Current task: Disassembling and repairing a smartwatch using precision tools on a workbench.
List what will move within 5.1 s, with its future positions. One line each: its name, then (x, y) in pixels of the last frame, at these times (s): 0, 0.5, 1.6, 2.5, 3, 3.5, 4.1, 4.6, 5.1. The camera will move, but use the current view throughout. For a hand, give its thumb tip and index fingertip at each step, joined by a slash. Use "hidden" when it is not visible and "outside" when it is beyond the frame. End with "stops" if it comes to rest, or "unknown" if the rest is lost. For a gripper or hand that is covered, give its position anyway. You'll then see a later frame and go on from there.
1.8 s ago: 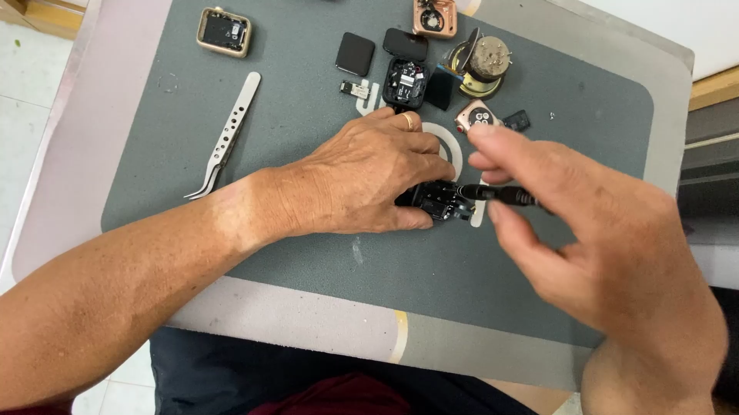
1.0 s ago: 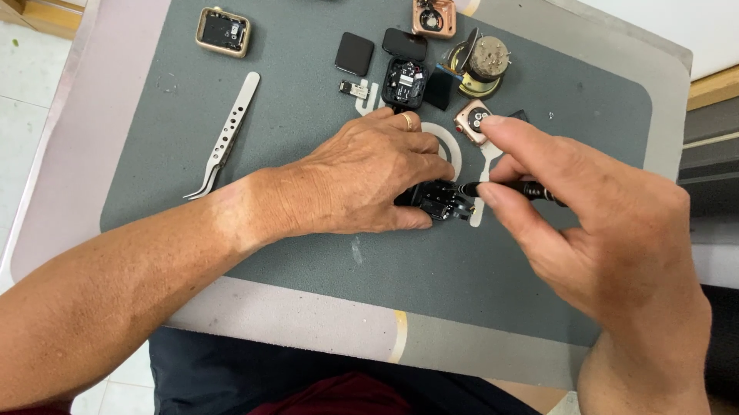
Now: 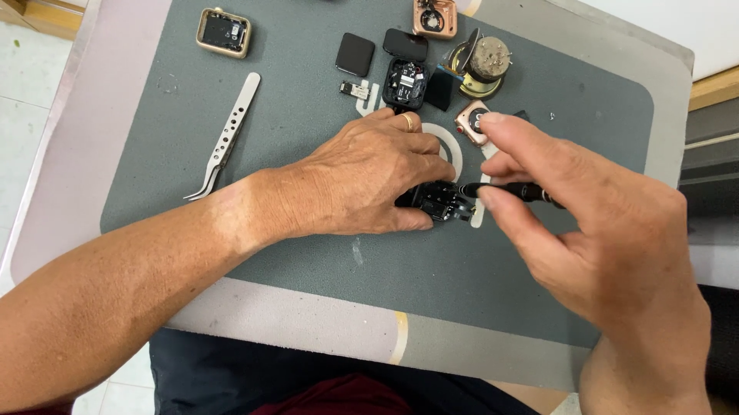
black precision screwdriver: (510, 193) (511, 192) (515, 188) (559, 166) (620, 150) (599, 154) (596, 192) (542, 202) (524, 200)
left hand: (428, 226)/(449, 178) (428, 222)/(446, 180) (428, 224)/(447, 178) (456, 170)/(459, 166) (477, 76)/(482, 57) (490, 51)/(493, 36) (443, 181)/(421, 188) (428, 267)/(429, 245) (426, 238)/(445, 164)
right hand: (493, 181)/(490, 133) (495, 198)/(494, 122) (513, 195)/(493, 119) (547, 166)/(566, 84) (602, 139)/(626, 68) (585, 150)/(593, 76) (559, 181)/(579, 121) (504, 186)/(508, 148) (489, 187)/(497, 140)

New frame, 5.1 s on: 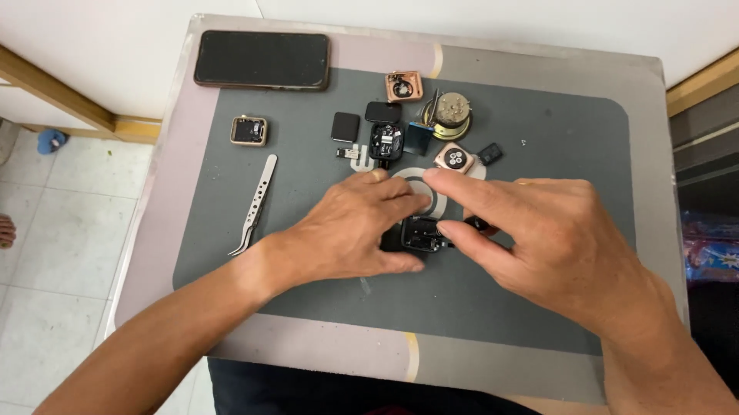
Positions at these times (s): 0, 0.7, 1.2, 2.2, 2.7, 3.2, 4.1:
black precision screwdriver: (475, 225) (467, 223) (469, 223) (453, 232) (446, 229) (464, 225) (439, 240)
left hand: (420, 267)/(426, 201) (425, 259)/(425, 211) (426, 262)/(426, 210) (424, 261)/(430, 214) (425, 262)/(432, 217) (427, 260)/(427, 217) (426, 261)/(419, 221)
right hand: (450, 218)/(439, 182) (445, 214)/(435, 186) (446, 216)/(436, 185) (446, 226)/(416, 197) (439, 225)/(416, 196) (445, 210)/(436, 182) (453, 241)/(415, 213)

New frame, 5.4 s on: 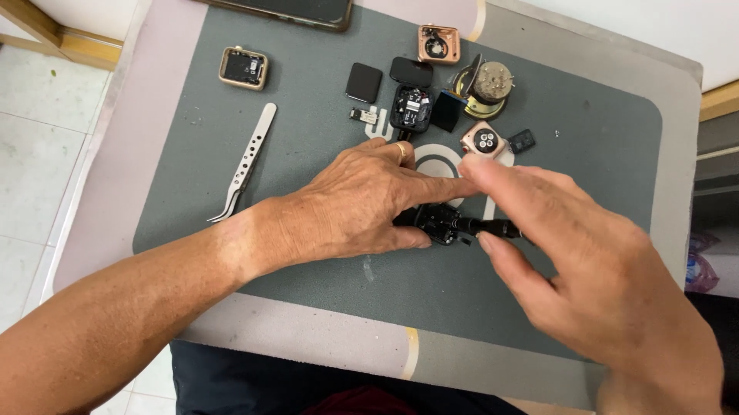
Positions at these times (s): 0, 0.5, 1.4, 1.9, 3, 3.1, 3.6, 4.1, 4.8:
black precision screwdriver: (492, 227) (498, 228) (479, 232) (499, 223) (474, 233) (497, 231) (487, 228) (497, 228) (496, 227)
left hand: (424, 245)/(477, 181) (424, 244)/(469, 175) (425, 245)/(459, 192) (419, 245)/(465, 190) (424, 244)/(458, 191) (423, 244)/(466, 187) (423, 247)/(459, 197) stops
right hand: (489, 231)/(481, 165) (481, 217)/(477, 179) (485, 231)/(457, 199) (487, 216)/(472, 176) (490, 235)/(458, 202) (475, 215)/(466, 196) (486, 235)/(468, 182) (475, 221)/(468, 186) (478, 217)/(466, 190)

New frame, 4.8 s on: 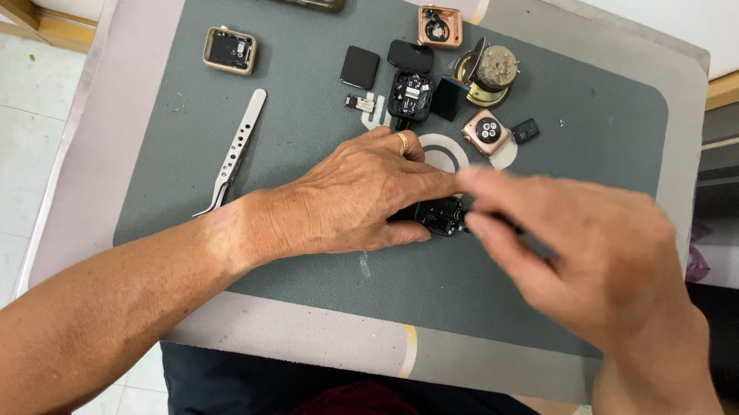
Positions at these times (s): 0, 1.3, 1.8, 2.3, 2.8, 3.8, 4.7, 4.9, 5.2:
black precision screwdriver: (501, 221) (508, 213) (484, 225) (507, 216) (488, 221) (492, 223) (513, 212) (501, 217) (496, 221)
left hand: (424, 238)/(461, 191) (421, 240)/(470, 182) (424, 242)/(457, 193) (420, 239)/(470, 181) (422, 241)/(464, 189) (420, 239)/(472, 182) (420, 232)/(478, 166) (419, 239)/(471, 169) (419, 231)/(470, 175)
right hand: (482, 210)/(469, 182) (485, 193)/(484, 156) (490, 233)/(465, 183) (486, 200)/(483, 166) (485, 222)/(468, 180) (500, 229)/(479, 175) (497, 189)/(493, 153) (502, 216)/(491, 159) (495, 216)/(476, 180)

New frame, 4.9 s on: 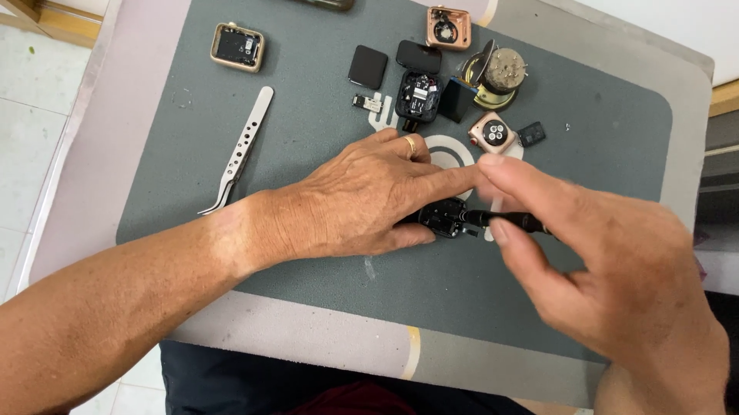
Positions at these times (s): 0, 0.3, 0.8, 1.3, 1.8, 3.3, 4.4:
black precision screwdriver: (509, 220) (504, 224) (504, 223) (512, 221) (509, 226) (518, 227) (493, 234)
left hand: (423, 241)/(478, 172) (424, 232)/(478, 177) (424, 239)/(478, 175) (422, 239)/(472, 177) (426, 239)/(471, 187) (423, 246)/(488, 180) (425, 245)/(482, 181)
right hand: (509, 219)/(501, 162) (503, 219)/(485, 183) (507, 225)/(490, 174) (500, 212)/(490, 167) (492, 211)/(485, 184) (494, 205)/(493, 167) (486, 229)/(477, 189)

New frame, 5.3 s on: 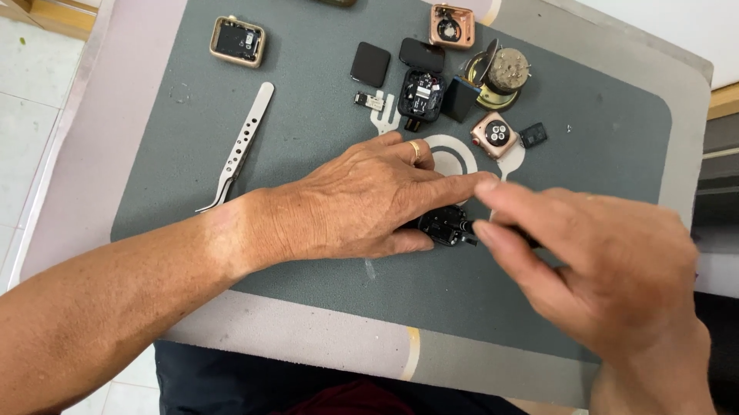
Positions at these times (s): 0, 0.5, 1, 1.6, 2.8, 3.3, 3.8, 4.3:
black precision screwdriver: (515, 234) (509, 236) (516, 229) (501, 236) (520, 231) (519, 231) (518, 232) (496, 236)
left hand: (422, 247)/(478, 181) (425, 242)/(484, 179) (425, 247)/(486, 176) (423, 243)/(476, 185) (423, 242)/(489, 180) (423, 244)/(485, 182) (420, 244)/(485, 180) (421, 250)/(461, 195)
right hand: (492, 216)/(493, 182) (484, 216)/(490, 186) (498, 210)/(495, 169) (489, 224)/(477, 187) (503, 213)/(495, 183) (499, 211)/(497, 182) (496, 214)/(490, 182) (506, 243)/(475, 200)

